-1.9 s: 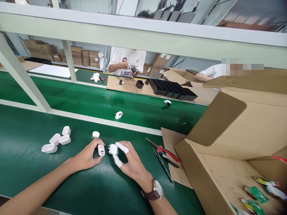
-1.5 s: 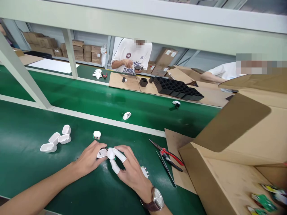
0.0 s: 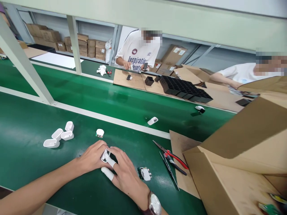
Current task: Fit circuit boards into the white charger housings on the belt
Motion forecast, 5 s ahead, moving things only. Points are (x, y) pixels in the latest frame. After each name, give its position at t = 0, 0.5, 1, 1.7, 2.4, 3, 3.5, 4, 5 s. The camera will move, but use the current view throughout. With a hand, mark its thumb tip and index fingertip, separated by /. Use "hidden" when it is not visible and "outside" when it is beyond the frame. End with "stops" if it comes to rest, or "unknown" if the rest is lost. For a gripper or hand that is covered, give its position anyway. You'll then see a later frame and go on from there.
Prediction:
white charger housing: (105, 155) (105, 156) (103, 156) (118, 136) (192, 128) stops
white charger housing: (67, 136) (67, 136) (67, 136) (67, 136) (66, 136) (102, 146) (105, 151) stops
circuit board with white cap: (100, 133) (100, 133) (100, 133) (99, 132) (99, 132) (117, 146) (111, 152) (109, 151) (106, 151)
left hand: (110, 161)/(108, 153) (106, 158)/(107, 154) (108, 161)/(106, 151) (102, 127)/(100, 126) (71, 138)/(67, 135) (104, 156)/(105, 137) (106, 155)/(111, 145) (107, 156)/(112, 146) (105, 157)/(111, 148)
right hand: (106, 167)/(106, 160) (108, 166)/(104, 161) (107, 162)/(102, 153) (121, 154)/(117, 148) (107, 140)/(100, 136) (120, 150)/(118, 142) (117, 158)/(113, 149) (115, 160)/(110, 156) (108, 157)/(104, 148)

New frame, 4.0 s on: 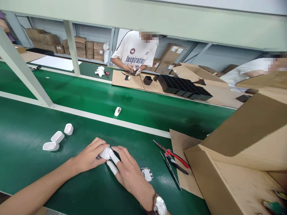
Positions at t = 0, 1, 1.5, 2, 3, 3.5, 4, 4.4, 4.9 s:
white charger housing: (104, 153) (102, 154) (102, 153) (114, 160) (115, 109) stops
white charger housing: (69, 129) (69, 129) (69, 129) (69, 129) (68, 129) (108, 147) (111, 151) stops
circuit board with white cap: (147, 174) (147, 174) (147, 174) (147, 174) (147, 174) (121, 147) (118, 152) (115, 153) (112, 153)
left hand: (106, 158)/(111, 147) (105, 159)/(110, 150) (104, 161)/(108, 146) (107, 152)/(105, 153) (74, 133)/(69, 132) (103, 149)/(108, 147) (108, 155)/(115, 140) (107, 155)/(116, 143) (108, 159)/(115, 146)
right hand: (115, 162)/(110, 158) (108, 159)/(103, 150) (114, 155)/(112, 145) (127, 154)/(123, 145) (129, 158)/(131, 148) (127, 153)/(121, 143) (124, 158)/(121, 148) (123, 161)/(117, 155) (115, 162)/(112, 154)

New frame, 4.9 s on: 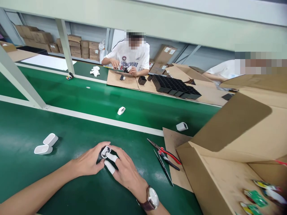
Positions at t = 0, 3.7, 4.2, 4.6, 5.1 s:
white charger housing: (106, 152) (132, 108) stops
handful of green circuit boards: hidden outside outside (274, 213) (253, 202)
left hand: (103, 159)/(110, 145) (126, 160)/(126, 135) unknown
right hand: (109, 162)/(106, 154) (124, 158)/(126, 149) (266, 203)/(279, 198) unknown

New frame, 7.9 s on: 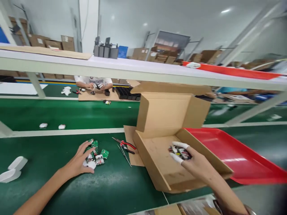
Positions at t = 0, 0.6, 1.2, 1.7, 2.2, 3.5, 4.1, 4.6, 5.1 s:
handful of green circuit boards: (94, 158) (90, 157) (90, 157) (90, 157) (90, 157) hidden (89, 154) (88, 159) (89, 157)
small handful of circuit boards: (180, 153) (97, 144) (97, 144) (97, 144) (97, 144) hidden hidden hidden hidden
circuit board with white cap: (44, 126) (44, 126) (59, 125) (66, 152) stops
circuit board with white cap: (62, 127) (62, 127) (62, 127) (62, 127) (91, 129) hidden (89, 138) stops
left hand: (93, 170)/(96, 148) (61, 145)/(62, 135) (65, 127)/(64, 125) (75, 141)/(77, 133) (87, 134)/(90, 129) unknown
right hand: (170, 151)/(170, 144) (107, 139)/(106, 134) (105, 142)/(104, 137) (112, 144)/(110, 144) (113, 149)/(106, 146) (103, 148)/(104, 148) (110, 158)/(110, 154) (103, 155)/(103, 154) (107, 150)/(104, 151)

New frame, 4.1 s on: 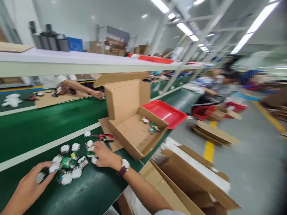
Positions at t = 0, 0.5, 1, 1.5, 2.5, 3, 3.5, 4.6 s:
handful of green circuit boards: (68, 168) (68, 174) (69, 171) (65, 174) (68, 172) (66, 173) (69, 169) (68, 168)
right hand: (92, 159)/(91, 156) (83, 161)/(83, 160) (87, 153)/(84, 156) (74, 166)/(72, 160) (85, 145)/(84, 148) (82, 167)/(82, 167) (80, 175)/(81, 161) (87, 168)/(89, 161)

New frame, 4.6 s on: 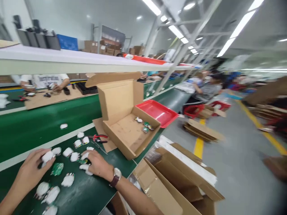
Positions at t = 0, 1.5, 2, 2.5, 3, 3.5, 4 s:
handful of green circuit boards: (61, 170) (62, 176) (62, 177) (61, 180) (62, 179) (57, 168) (58, 170)
right hand: (81, 170)/(82, 162) (92, 171)/(89, 170) (91, 175)/(88, 173) (83, 167)/(80, 162) (86, 181)/(84, 153) (65, 178)/(64, 150) (71, 148)/(67, 142)

